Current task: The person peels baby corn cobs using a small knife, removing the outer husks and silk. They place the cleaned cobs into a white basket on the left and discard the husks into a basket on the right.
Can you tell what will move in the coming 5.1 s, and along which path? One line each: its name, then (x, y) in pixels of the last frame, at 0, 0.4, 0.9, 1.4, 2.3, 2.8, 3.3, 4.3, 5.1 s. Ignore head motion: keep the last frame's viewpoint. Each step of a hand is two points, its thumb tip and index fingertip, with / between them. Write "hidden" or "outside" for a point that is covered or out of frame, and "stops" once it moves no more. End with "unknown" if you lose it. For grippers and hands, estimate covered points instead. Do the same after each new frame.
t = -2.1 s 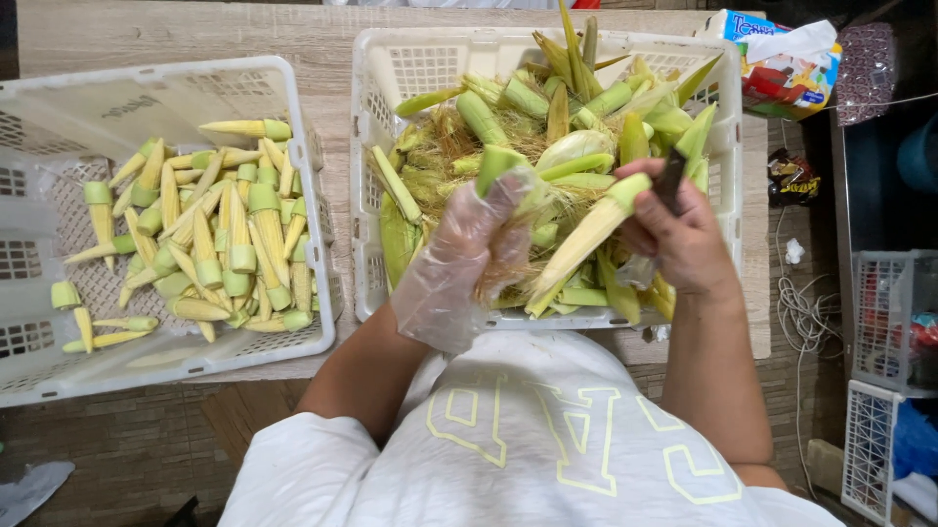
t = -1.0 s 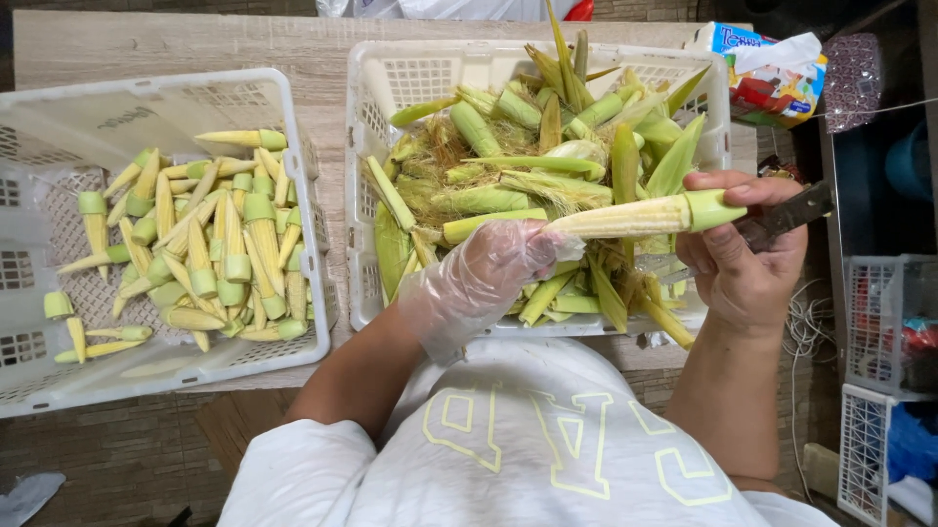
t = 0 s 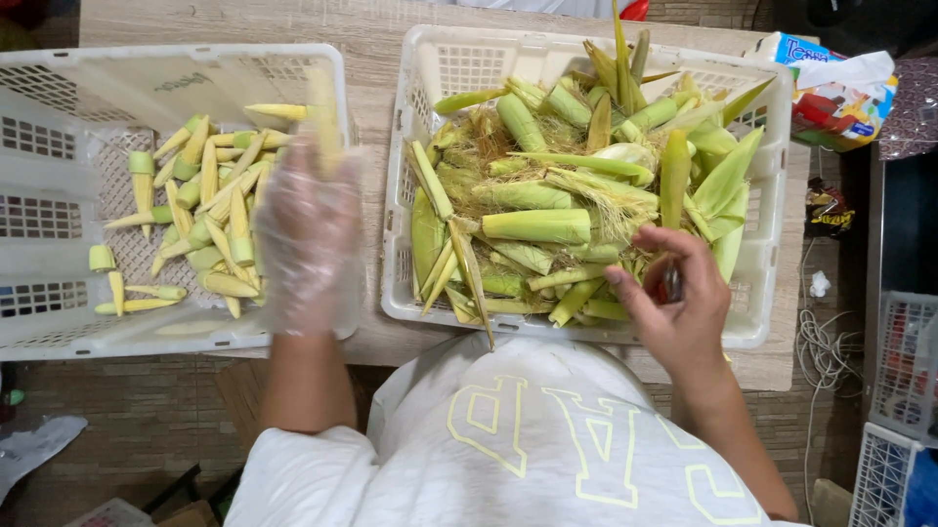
small knife: (670, 281) (684, 262) (702, 273) (670, 266) (642, 253) (627, 246) (618, 290) (608, 262) (601, 255)
large peeled baby corn cob: (324, 120) (302, 199) stops
slim baby corn cob: hidden hidden hidden hidden (566, 198) (554, 196) (539, 209) (587, 251) (567, 262)
left hand: (366, 164)/(336, 143) (421, 130)/(405, 129) (429, 124)/(424, 119) (466, 132)/(456, 107) (532, 220)/(547, 172) (583, 217)/(584, 182) (544, 184)/(563, 185) (593, 273)/(593, 244) (600, 281)/(582, 237)
right hand: (612, 272)/(645, 235) (652, 264)/(660, 221) (666, 279)/(675, 236) (632, 273)/(636, 230) (604, 246)/(630, 196) (584, 251)/(590, 229) (566, 287)/(581, 258) (625, 274)/(627, 220) (619, 240)/(598, 240)

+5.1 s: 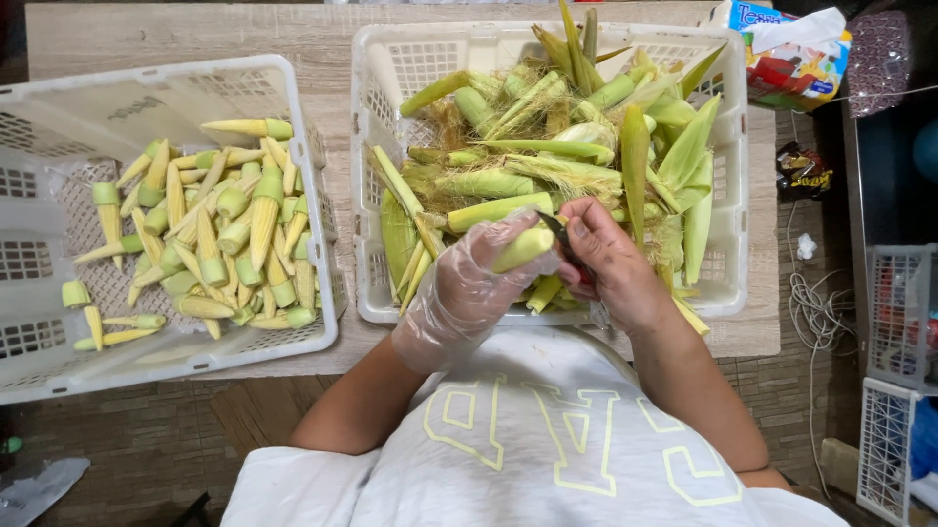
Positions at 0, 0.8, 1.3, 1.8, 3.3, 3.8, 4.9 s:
small knife: (561, 239) (586, 222) (602, 211) (627, 192) (550, 241) (556, 230) (595, 227)
slim baby corn cob: (523, 249) (479, 210) (532, 256) (541, 246) (535, 239) (520, 206) (507, 215)
narrow yellowish husk leaf: hidden (572, 171) (543, 165) stops
left hand: (558, 264)/(535, 222) (500, 211)/(498, 175) (529, 236)/(539, 202) (545, 248)/(551, 218) (538, 241)/(537, 221) (533, 229)/(503, 182) (509, 213)/(539, 191)
right hand: (577, 222)/(558, 225) (613, 202)/(640, 148) (551, 239)/(547, 207) (576, 207)/(580, 209) (563, 248)/(569, 177) (566, 237)/(568, 168) (617, 222)/(581, 170)

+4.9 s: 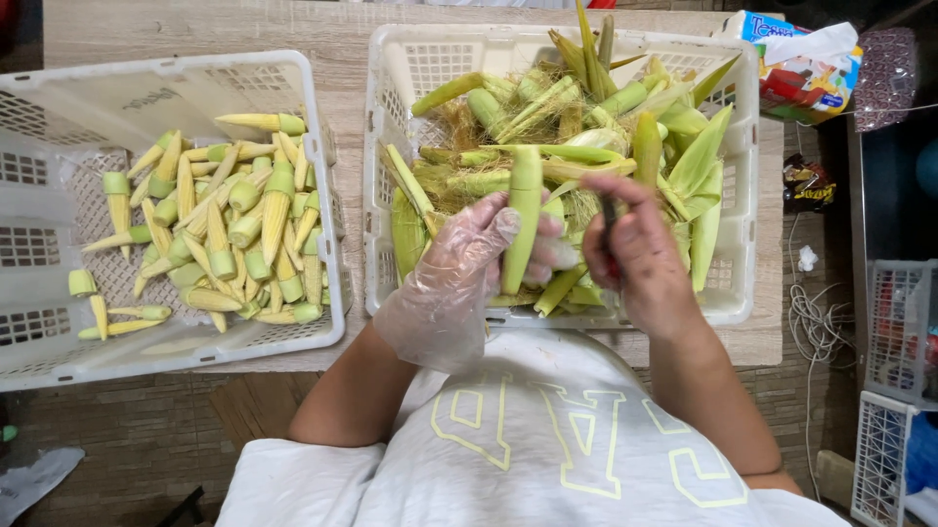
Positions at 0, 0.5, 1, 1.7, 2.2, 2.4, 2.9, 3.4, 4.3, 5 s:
small knife: (610, 231) (557, 226) (546, 240) (615, 184) (621, 197) (613, 193) (632, 197) (621, 202) (700, 205) (600, 215)
slim baby corn cob: (522, 217) (525, 187) (528, 181) (561, 202) (563, 233) (559, 233) (556, 227) (551, 226) (600, 187) (408, 167)
short green husk sleeve: hidden hidden hidden hidden (527, 243) (521, 230) (506, 203) (487, 188) hidden (415, 98)
left hand: (525, 214)/(554, 193) (533, 230)/(523, 181) (552, 218)/(528, 159) (556, 209)/(548, 193) (552, 232)/(569, 231) (551, 218)/(548, 223) (541, 209)/(537, 214) (546, 197)/(523, 188) (501, 112)/(453, 39) (328, 143)/(287, 117)
right hand: (632, 227)/(596, 174) (573, 223)/(544, 183) (553, 233)/(555, 171) (567, 198)/(579, 184) (579, 218)/(568, 193) (575, 209)/(576, 192) (585, 215)/(579, 192) (588, 216)/(575, 199) (641, 198)/(650, 180) (554, 224)/(565, 182)

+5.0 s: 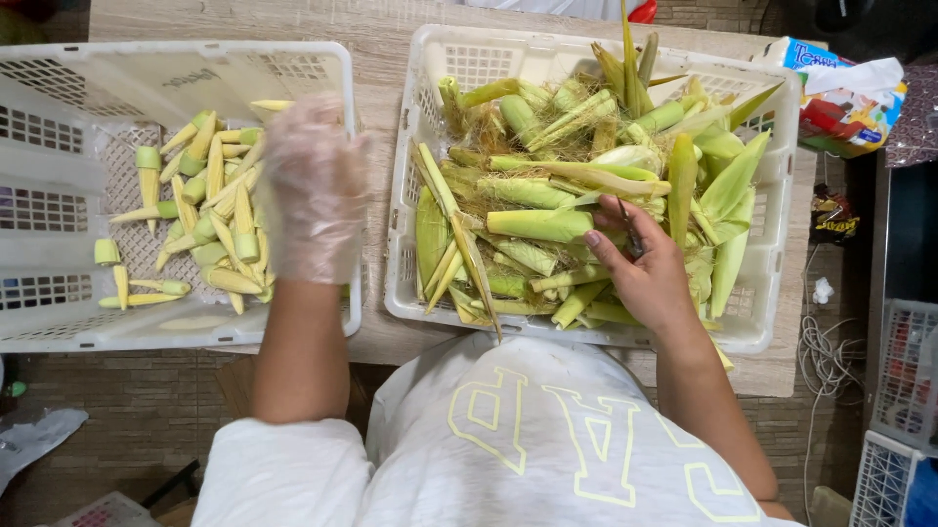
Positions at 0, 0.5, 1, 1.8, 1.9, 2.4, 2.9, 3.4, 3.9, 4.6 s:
small knife: (632, 234) (664, 255) (653, 245) (700, 205) (685, 214) (690, 221) (692, 224) (701, 223) (716, 213) (700, 225)
slim baby corn cob: (446, 168) (320, 143) stops
thick baby corn cob: hidden hidden (477, 114) (607, 219) (608, 216) (608, 222) (605, 218) (607, 221) (605, 225) (577, 201)
left hand: (366, 137)/(329, 108) (450, 132)/(433, 143) (335, 103)/(378, 57) (589, 248)/(587, 233) (598, 255)/(579, 224) (594, 269)/(571, 231) (583, 264)/(563, 222) (578, 262)/(561, 216) (582, 250)/(578, 210) (578, 241)/(565, 216)
right hand: (584, 238)/(599, 198) (612, 254)/(623, 219) (606, 247)/(609, 211) (660, 197)/(658, 195) (641, 203)/(649, 192) (647, 218)/(649, 225) (650, 216)/(648, 235) (682, 202)/(666, 229) (692, 193)/(672, 215) (680, 195)/(674, 212)

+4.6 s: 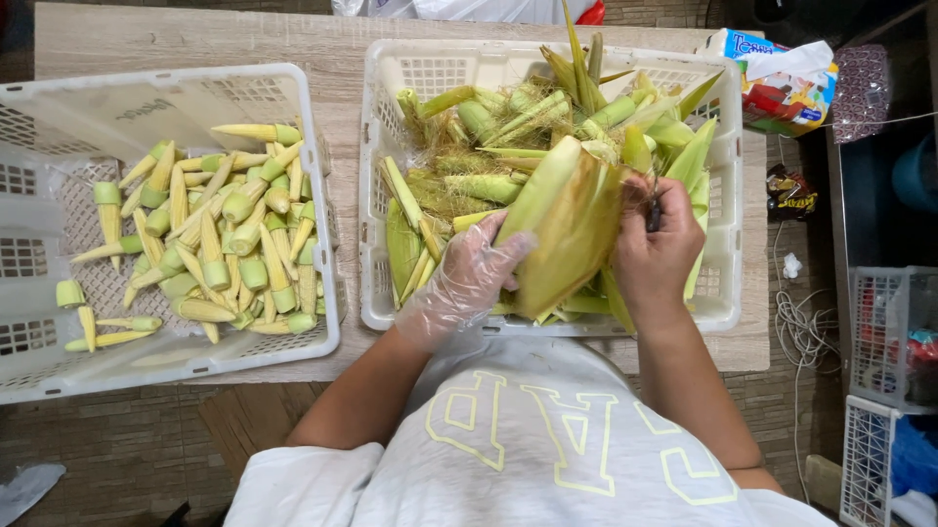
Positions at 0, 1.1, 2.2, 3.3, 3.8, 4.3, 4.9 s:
small knife: (654, 209) (563, 222) hidden (607, 210) (603, 213) (599, 208) (627, 202)
thick baby corn cob: (538, 198) (527, 212) (524, 218) (554, 218) (542, 232) (542, 242) (567, 234)
brownish outer husk: (580, 234) (634, 150) stops
left hand: (542, 236)/(528, 214) (530, 233)/(502, 177) (532, 234)/(535, 213) (536, 232)/(518, 229) (486, 208)/(484, 215) (471, 190)/(470, 198) (473, 156)/(472, 163)
right hand: (632, 183)/(629, 200) (588, 229)/(574, 168) (615, 181)/(614, 141) (553, 231)/(572, 208) (562, 225)/(578, 188) (535, 231)/(562, 186) (579, 214)/(582, 183)

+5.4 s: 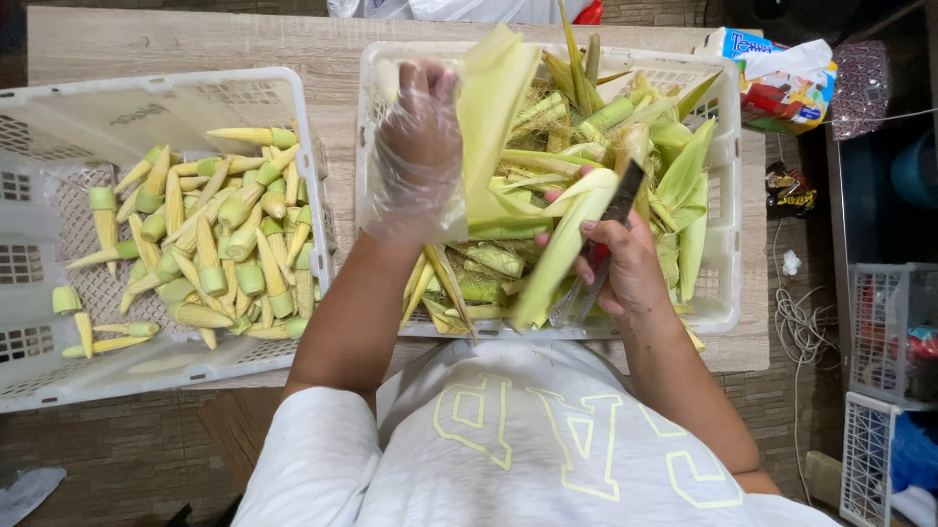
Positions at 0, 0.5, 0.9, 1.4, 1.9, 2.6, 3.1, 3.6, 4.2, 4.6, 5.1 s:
small knife: (616, 212) (676, 214) (651, 208) (579, 246) (573, 244) (575, 240) (563, 229) stops
thick baby corn cob: (564, 246) (625, 264) (585, 227) (549, 217) (549, 217) (539, 219) (531, 208) (531, 209) (558, 219) (542, 213) (531, 210)
broad pale green husk leaf: (491, 117) (461, 127) (454, 116) stops
left hand: (442, 72)/(435, 74) (409, 20)/(403, 26) (634, 250)/(610, 211) (572, 249)/(548, 193) (555, 248)/(492, 178) (537, 238)/(540, 206) (556, 251)/(512, 192) (554, 254)/(508, 198) (544, 242)/(539, 210) (551, 243)/(529, 198) (553, 252)/(513, 192)
right hand: (585, 230)/(584, 173) (635, 239)/(639, 161) (592, 220)/(645, 155) (605, 257)/(605, 182) (593, 256)/(606, 183) (589, 245)/(596, 166) (585, 238)/(585, 171) (585, 243)/(584, 176) (582, 242)/(590, 174) (590, 243)/(590, 168) (587, 242)/(583, 174)

